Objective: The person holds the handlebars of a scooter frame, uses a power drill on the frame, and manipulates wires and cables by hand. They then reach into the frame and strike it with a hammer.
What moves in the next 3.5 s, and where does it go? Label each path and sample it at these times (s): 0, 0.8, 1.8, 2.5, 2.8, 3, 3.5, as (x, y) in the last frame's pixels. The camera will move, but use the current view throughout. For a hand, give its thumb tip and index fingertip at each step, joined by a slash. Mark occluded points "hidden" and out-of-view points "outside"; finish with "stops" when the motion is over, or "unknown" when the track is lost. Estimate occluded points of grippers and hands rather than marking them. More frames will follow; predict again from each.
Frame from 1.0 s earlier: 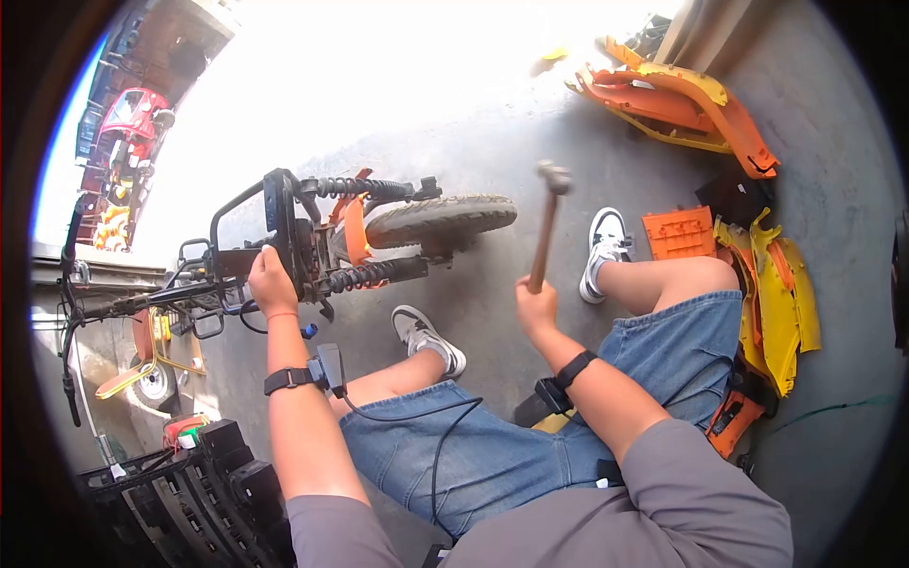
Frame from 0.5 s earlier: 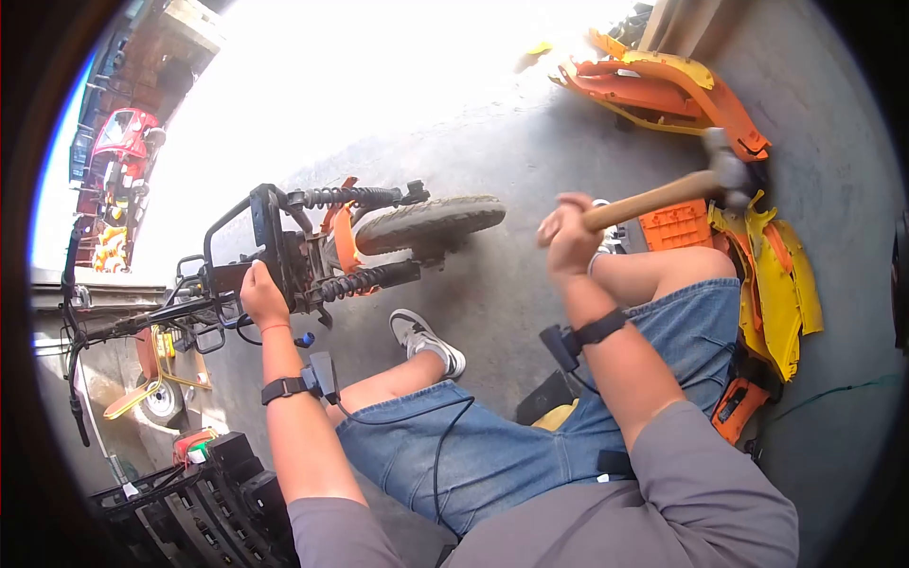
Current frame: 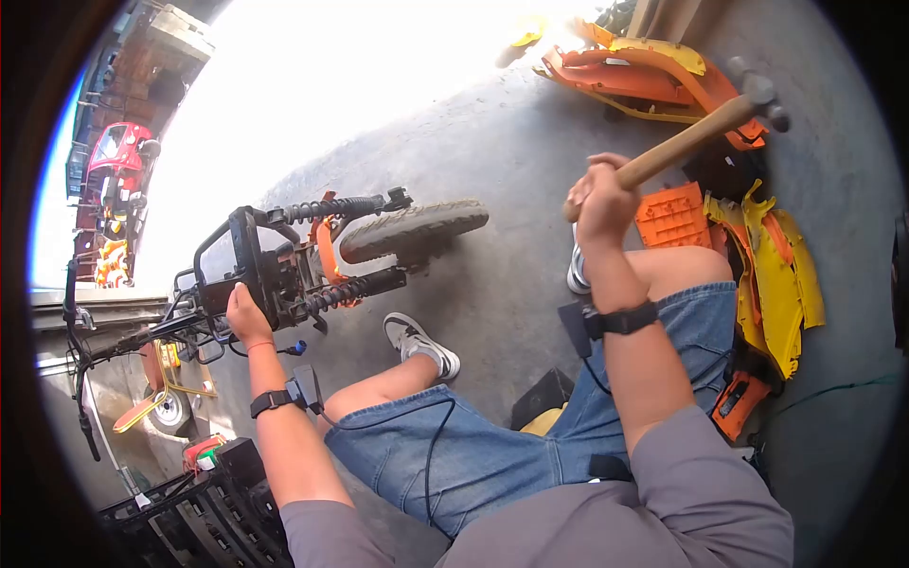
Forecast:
wooden-handled hammer: (676, 146) (476, 186) (511, 235) (557, 144) (592, 173) (545, 204) (576, 169)
black scooter frame with fork and wheel: (281, 277) (283, 271) (285, 272) (283, 273) (280, 270) (278, 269) (263, 275)
left hand: (236, 281)/(250, 286) (234, 288)/(250, 294) (231, 296)/(246, 294) (229, 296)/(242, 294) (230, 294)/(243, 292) (225, 291)/(238, 290) (213, 302)/(224, 301)
right hand: (596, 167)/(596, 157) (498, 242)/(501, 246) (491, 270)/(492, 275) (522, 191)/(522, 193) (548, 200)/(549, 202) (517, 230)/(518, 234) (536, 197)/(537, 194)

